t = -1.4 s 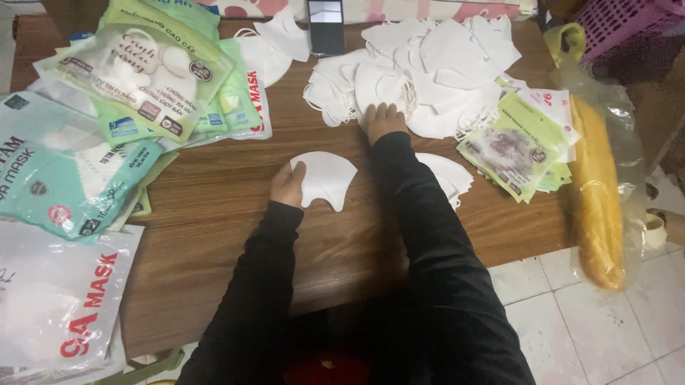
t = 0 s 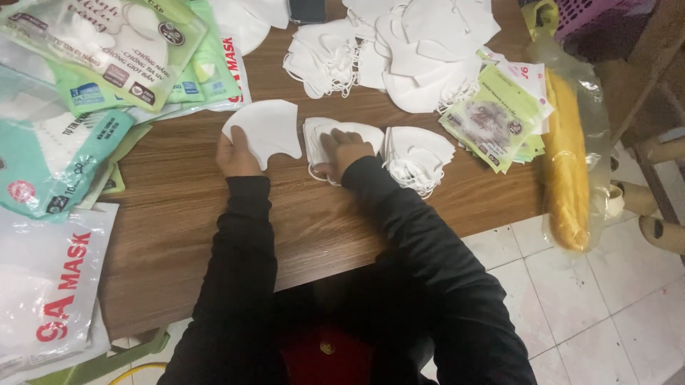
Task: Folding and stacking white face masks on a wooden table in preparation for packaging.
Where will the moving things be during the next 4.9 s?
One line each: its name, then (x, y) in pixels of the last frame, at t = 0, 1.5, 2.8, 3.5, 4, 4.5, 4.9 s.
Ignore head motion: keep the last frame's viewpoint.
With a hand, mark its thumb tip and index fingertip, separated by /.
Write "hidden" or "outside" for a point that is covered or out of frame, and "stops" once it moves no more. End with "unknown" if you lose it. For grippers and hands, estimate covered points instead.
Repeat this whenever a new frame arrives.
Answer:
stack of folded white face masks: (265, 130) (320, 168) (335, 180) (315, 168) (301, 160) (309, 166) (303, 169)
small pile of white face masks: (340, 148) (373, 162) (385, 152) (385, 152) (369, 159) (369, 158) (383, 152)
left hand: (234, 125)/(233, 120) (293, 144)/(296, 143) (314, 158)/(320, 156) (292, 144)/(296, 138) (267, 136)/(270, 131) (281, 140)/(282, 136) (290, 146)/(293, 141)
right hand: (313, 165)/(321, 134) (384, 146)/(389, 136) (339, 152)/(340, 150) (328, 153)/(330, 147) (371, 146)/(381, 131) (379, 139)/(380, 130) (349, 154)/(349, 150)

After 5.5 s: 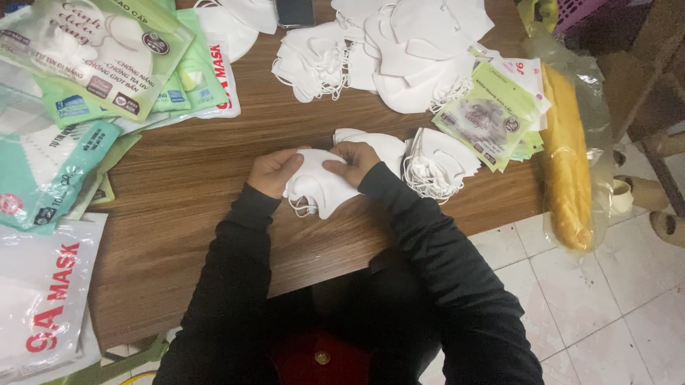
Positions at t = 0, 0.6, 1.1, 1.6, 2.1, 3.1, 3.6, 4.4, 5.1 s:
stack of folded white face masks: (318, 182) (296, 163) (300, 170) (315, 183) (305, 166) (305, 172) (316, 182) (312, 176) (290, 159)
small pile of white face masks: (377, 150) (362, 161) (361, 160) (371, 157) (371, 157) (360, 143) (370, 132) (370, 132) (355, 146)
left hand: (299, 157)/(304, 152) (261, 141)/(265, 136) (274, 148)/(276, 144) (289, 155)/(294, 150) (274, 148)/(275, 138) (281, 148)/(283, 142) (292, 154)/(294, 148) (301, 164)/(292, 130) (269, 151)/(267, 135)
right hand: (325, 163)/(329, 162) (360, 157)/(369, 130) (381, 126)/(385, 118) (328, 158)/(331, 153) (355, 136)/(356, 133) (382, 125)/(382, 119) (328, 156)/(333, 151) (316, 157)/(323, 146) (362, 150)/(374, 123)

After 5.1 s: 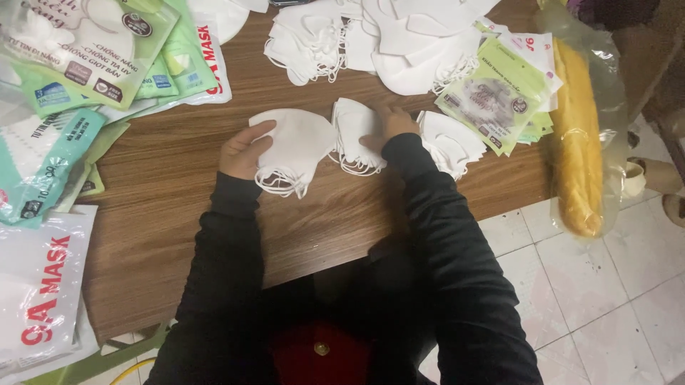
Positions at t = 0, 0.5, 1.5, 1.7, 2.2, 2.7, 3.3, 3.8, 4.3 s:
stack of folded white face masks: (291, 148) (290, 148) (314, 167) (311, 166) (309, 169) (307, 169) (309, 177) (317, 179) (317, 176)
small pile of white face masks: (358, 134) (357, 134) (360, 120) stops
left hand: (269, 139)/(266, 123) (271, 139)/(275, 126) (285, 135)/(296, 140) (283, 137)/(293, 143) (290, 136)/(293, 138) (290, 135)/(292, 139) (291, 141)/(305, 149) (290, 139)/(303, 147) (304, 151)/(309, 155)
right hand: (365, 138)/(378, 109) (372, 114)/(379, 104) (326, 142)/(325, 131) (320, 143)/(324, 124) (317, 153)/(316, 133) (316, 152)/(319, 136) (306, 156)/(306, 145) (326, 153)/(327, 138) (318, 151)/(323, 143)

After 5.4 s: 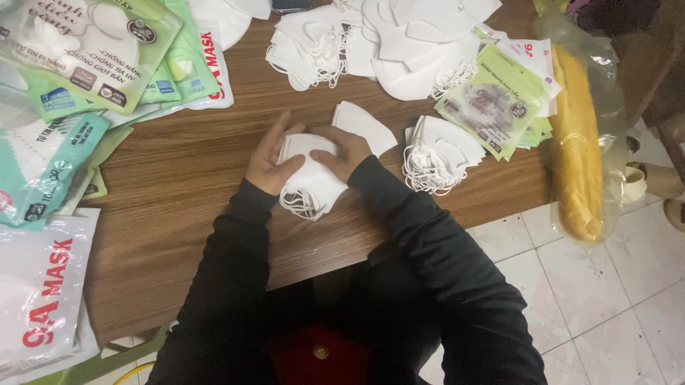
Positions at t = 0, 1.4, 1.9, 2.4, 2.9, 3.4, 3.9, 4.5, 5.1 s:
stack of folded white face masks: (311, 174) (288, 161) (297, 161) (287, 148) (298, 158) (300, 159) (300, 171) (315, 174) (300, 160)
small pile of white face masks: (364, 126) (364, 126) (351, 138) (349, 150) (359, 144) (361, 148) (361, 134) (361, 134) (357, 148)
left hand: (305, 155)/(288, 112) (278, 137)/(277, 134) (274, 139)/(274, 139) (256, 129)/(257, 130) (270, 136)/(272, 136) (273, 137)/(272, 138) (287, 145)/(289, 146) (294, 150)/(296, 151) (270, 134)/(278, 137)
right hand: (306, 151)/(312, 131) (338, 131)/(339, 123) (358, 129)/(362, 111) (345, 155)/(363, 123) (360, 147)/(376, 115) (376, 130)/(376, 128) (342, 142)/(345, 134) (333, 144)/(333, 140) (357, 151)/(372, 123)

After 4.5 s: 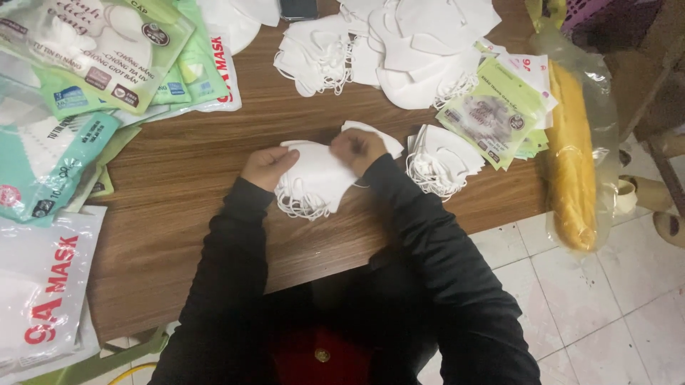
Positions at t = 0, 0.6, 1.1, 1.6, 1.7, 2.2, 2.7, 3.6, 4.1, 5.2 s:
stack of folded white face masks: (315, 178) (301, 163) (318, 186) (289, 152) (290, 150) (301, 159) (293, 161) (292, 146) (300, 158) (310, 170)
small pile of white face masks: (375, 141) (359, 153) (362, 145) (357, 152) (359, 157) (363, 175) (367, 182) (367, 182) (360, 175) (369, 184)
left hand: (295, 154)/(296, 155) (272, 137)/(279, 140) (301, 160)/(299, 163) (260, 133)/(252, 132) (262, 130)/(252, 131) (277, 138)/(276, 138) (290, 146)/(292, 141) (252, 129)/(257, 124) (267, 136)/(270, 133) (302, 153)/(306, 148)
right hand: (334, 149)/(333, 145) (356, 156)/(371, 129) (373, 139)/(380, 124) (364, 153)/(371, 132) (360, 157)/(366, 136) (369, 156)/(369, 150) (352, 141)/(352, 139) (360, 159)/(367, 142) (360, 169)/(364, 154) (332, 170)/(338, 155)

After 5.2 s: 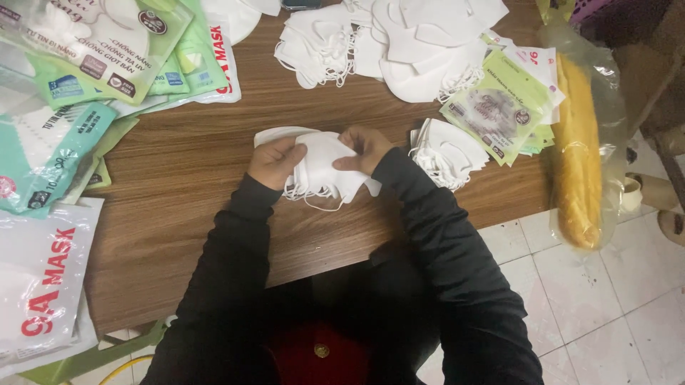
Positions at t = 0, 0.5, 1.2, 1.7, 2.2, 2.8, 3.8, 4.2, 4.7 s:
stack of folded white face masks: (310, 165) (314, 154) (297, 150) (306, 153) (311, 164) (286, 142) (296, 151) (298, 156) (305, 159)
small pile of white face masks: (370, 182) (370, 182) (359, 162) (363, 140) hidden hidden hidden hidden hidden
left hand: (302, 148)/(307, 142) (285, 139)/(282, 130) (267, 129)/(266, 122) (280, 134)/(280, 127) (293, 143)/(297, 135) (255, 123)/(252, 110) (272, 134)/(268, 124) (275, 137)/(274, 129) (281, 140)/(280, 135)
right hand: (333, 165)/(339, 149) (335, 143)/(342, 135) (362, 154)/(364, 144) (355, 140)/(368, 122) (326, 148)/(331, 147) (342, 113)/(335, 123) (363, 147)/(365, 115) (366, 146)/(370, 115) (376, 118)/(378, 111)

